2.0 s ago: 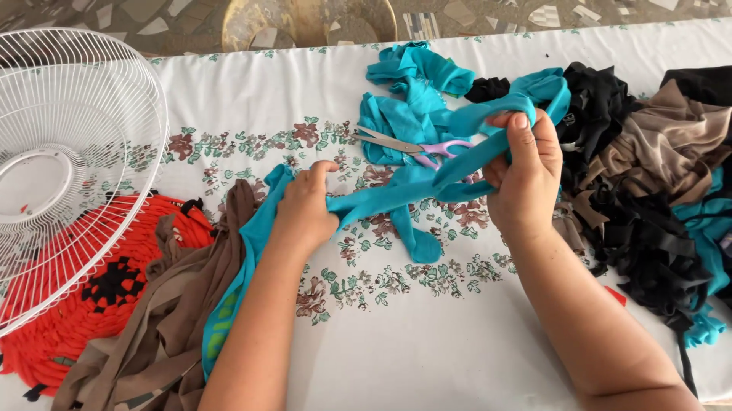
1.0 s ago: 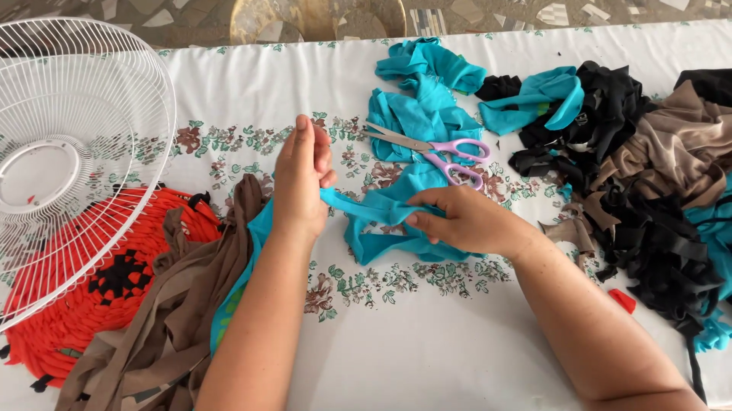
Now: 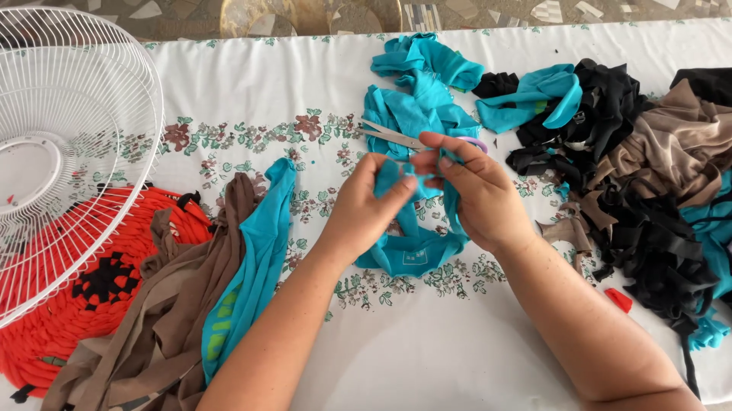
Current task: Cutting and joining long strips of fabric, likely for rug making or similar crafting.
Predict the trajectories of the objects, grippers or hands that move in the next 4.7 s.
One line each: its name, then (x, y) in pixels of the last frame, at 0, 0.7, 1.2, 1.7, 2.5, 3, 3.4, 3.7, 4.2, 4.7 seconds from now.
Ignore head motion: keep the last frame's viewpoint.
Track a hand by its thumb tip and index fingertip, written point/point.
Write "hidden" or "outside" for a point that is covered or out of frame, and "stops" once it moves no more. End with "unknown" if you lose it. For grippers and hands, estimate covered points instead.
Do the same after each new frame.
turquoise fabric strip with white label: (409, 242) (414, 228) (409, 218) (413, 231) (405, 229) (407, 227) (413, 230) (411, 233) stops
left hand: (415, 180)/(402, 180) (424, 196)/(417, 184) (420, 186)/(408, 177) (391, 171)/(402, 149) (410, 171)/(404, 162) (388, 172)/(392, 165) (418, 188)/(415, 185) (419, 191)/(415, 189) (409, 184)/(407, 174) (410, 185)/(407, 181)
right hand: (441, 162)/(425, 133) (451, 157)/(446, 150) (473, 156)/(443, 129) (438, 167)/(451, 126) (418, 182)/(419, 177) (425, 177)/(428, 155) (436, 167)/(434, 143) (427, 174)/(427, 145) (420, 180)/(435, 155) (419, 192)/(421, 181)

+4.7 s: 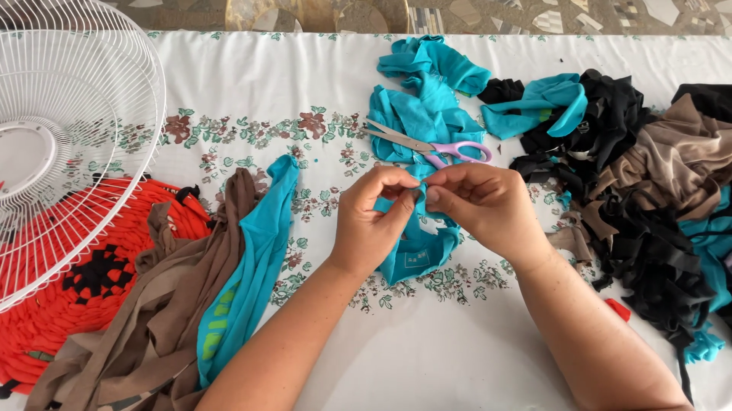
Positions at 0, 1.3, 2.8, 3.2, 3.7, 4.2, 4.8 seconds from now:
turquoise fabric strip with white label: (416, 242) (439, 227) (378, 217) (376, 214) (405, 185) (361, 164) (407, 160)
left hand: (421, 190)/(420, 186) (417, 191)/(434, 199) (375, 174)/(379, 166) (376, 174)/(382, 172) (402, 198)/(399, 210) (381, 158)/(360, 151) (400, 180)/(406, 186)
right hand: (430, 198)/(432, 187) (505, 152)/(513, 167) (395, 165)/(376, 145) (416, 140)/(404, 133) (447, 132)/(433, 123) (424, 135)/(408, 121) (430, 142)/(410, 127)

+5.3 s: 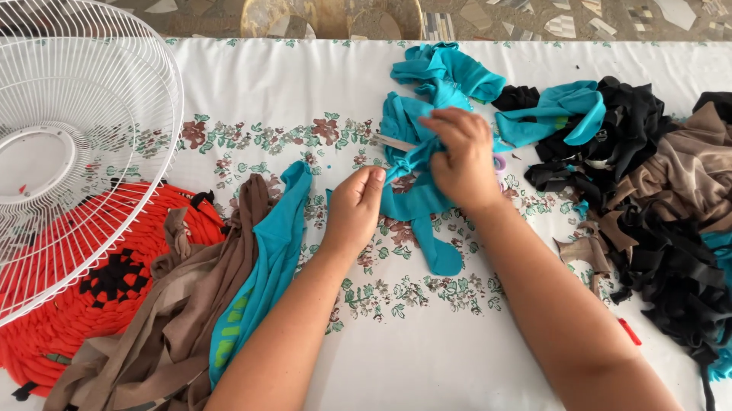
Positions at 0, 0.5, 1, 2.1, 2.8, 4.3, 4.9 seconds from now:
turquoise fabric strip with white label: (400, 171) (439, 188) (443, 175) (439, 194) (371, 187) (392, 185) (398, 193)
left hand: (377, 172)/(392, 183) (441, 204)/(441, 231) (425, 205)/(425, 190) (453, 217)/(442, 254) (431, 194)/(427, 180) (322, 145)/(340, 148) (395, 177)/(408, 188)
right hand: (448, 154)/(420, 118) (451, 111)/(456, 152) (482, 115)/(473, 156) (473, 113)/(486, 148) (417, 136)/(442, 174) (354, 223)/(388, 244) (421, 157)/(420, 152)

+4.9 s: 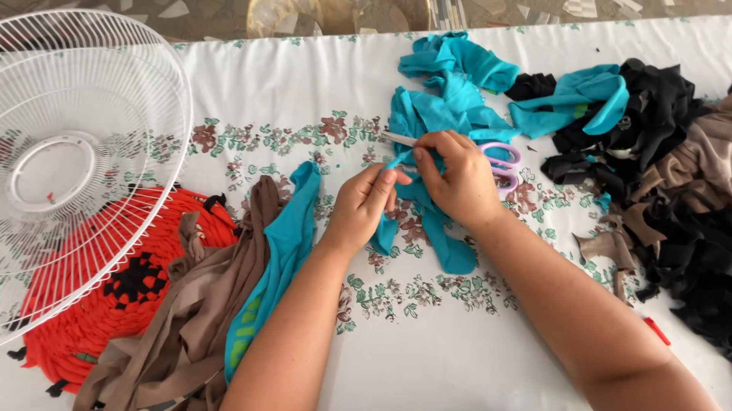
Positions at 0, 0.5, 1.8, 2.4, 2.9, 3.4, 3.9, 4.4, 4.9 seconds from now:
turquoise fabric strip with white label: (395, 188) (385, 185) (388, 188) (329, 220) (324, 226) (294, 218) stops
turquoise fabric strip with rounded end: (444, 240) (444, 240) (444, 240) (444, 240) (444, 240) (462, 222) (477, 234) (399, 173) (396, 182)
scissors with lilac handles: (480, 158) (480, 158) (480, 158) (480, 158) (480, 158) (474, 164) (504, 146) stops
left hand: (393, 173)/(408, 183) (366, 164)/(369, 201) (363, 135)/(375, 127) (334, 91)/(327, 63) (314, 149)/(313, 141) (428, 206)/(426, 191) (433, 200)/(443, 201) (340, 152)/(342, 137) (442, 207)/(458, 206)
right hand: (418, 152)/(416, 147) (396, 176)/(396, 180) (372, 235)/(377, 224) outside (429, 210)/(420, 186) (468, 178)/(480, 160) (440, 211)/(447, 167) (481, 201)/(440, 174) (471, 168)/(437, 153)

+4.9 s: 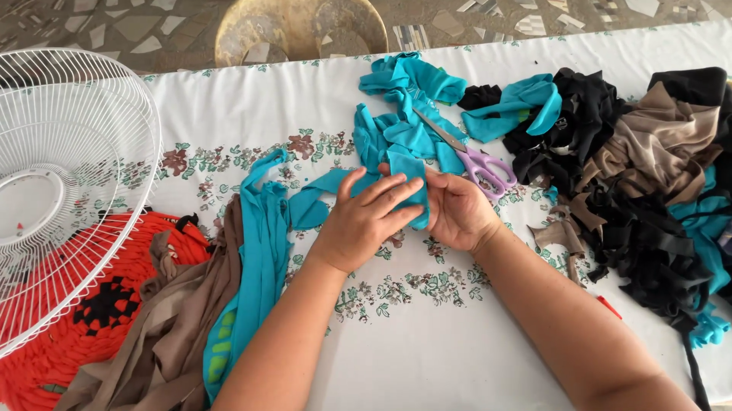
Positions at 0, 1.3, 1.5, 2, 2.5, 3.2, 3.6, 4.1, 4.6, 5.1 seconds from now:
turquoise fabric strip with rounded end: (343, 183) (320, 184) (319, 182) (324, 180) (350, 179) (325, 170) stops
left hand: (408, 208)/(422, 206) (386, 193)/(383, 184) (392, 198)/(387, 188) (393, 197)/(387, 190) (304, 160)/(280, 144) (398, 187)/(395, 171) (399, 196)/(390, 187) (393, 187)/(386, 180) (390, 185)/(393, 176) (383, 184)/(388, 168)
right hand: (432, 170)/(400, 157) (399, 188)/(407, 183) (392, 194)/(397, 190) (395, 191)/(397, 188) (435, 162)/(438, 164) (414, 176)/(409, 177) (404, 182)/(403, 180) (410, 175)/(414, 178) (400, 181)/(403, 183) (402, 180)/(401, 177)

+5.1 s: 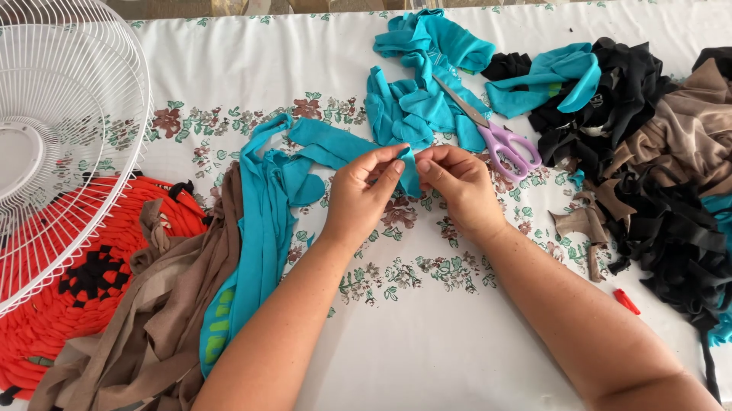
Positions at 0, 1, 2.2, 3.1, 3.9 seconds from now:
turquoise fabric strip with rounded end: (341, 146) (340, 143) (369, 172) (375, 173) (375, 170)
scissors with lilac handles: (486, 126) (486, 126) (395, 161) (403, 160) (403, 163)
left hand: (399, 166)/(406, 148) (403, 169)/(406, 156) (350, 143)/(324, 136) (363, 143)/(335, 137) (360, 146)/(333, 141)
right hand: (418, 162)/(418, 159) (418, 165)/(416, 165) (398, 214)/(435, 167) (408, 204)/(440, 176) (428, 195)/(442, 179)

